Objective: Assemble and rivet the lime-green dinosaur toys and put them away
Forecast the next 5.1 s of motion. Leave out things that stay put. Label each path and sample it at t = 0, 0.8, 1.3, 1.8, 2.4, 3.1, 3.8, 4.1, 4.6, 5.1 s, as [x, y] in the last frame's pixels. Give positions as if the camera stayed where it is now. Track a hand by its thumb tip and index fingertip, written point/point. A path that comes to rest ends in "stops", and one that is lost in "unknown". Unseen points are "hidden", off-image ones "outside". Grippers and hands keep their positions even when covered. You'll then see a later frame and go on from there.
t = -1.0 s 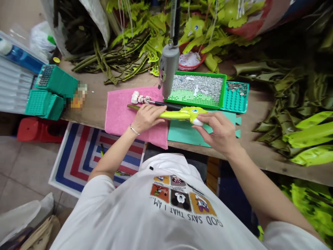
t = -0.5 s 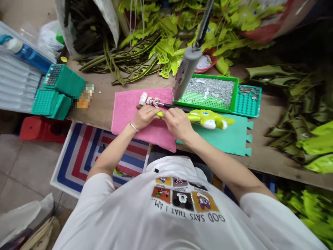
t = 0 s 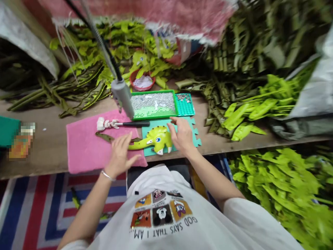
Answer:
lime-green dinosaur toy: [155, 139] [156, 137] [156, 138] [154, 139] [155, 141] [151, 142] [133, 139] [133, 139] [132, 139] [130, 141]
long olive-green openwork plastic piece: hidden hidden hidden [193, 123] [194, 128] [190, 131] [183, 131] [179, 132] [178, 134] [178, 137]
short olive-green plastic cover: hidden hidden hidden hidden hidden hidden hidden [219, 109] [157, 142] [155, 145]
left hand: [141, 152]/[134, 131] [163, 149]/[158, 127] [165, 151]/[161, 129] [162, 151]/[159, 132] [160, 152]/[159, 135] [161, 157]/[154, 139] [143, 146]/[140, 136] [145, 146]/[141, 138] [145, 148]/[143, 138] [148, 148]/[144, 141]
right hand: [166, 124]/[166, 119] [231, 62]/[229, 59] [242, 58]/[227, 57] [177, 132]/[176, 130] [177, 137]/[175, 136] [169, 140]/[169, 136] [214, 118]/[211, 115] [214, 109]/[221, 103] [161, 145]/[156, 141] [160, 148]/[152, 146]

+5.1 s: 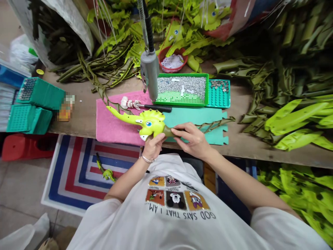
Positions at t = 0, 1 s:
left hand: [164, 133]/[161, 126] [158, 133]/[153, 129]
right hand: [177, 136]/[169, 132] [167, 135]/[164, 130]

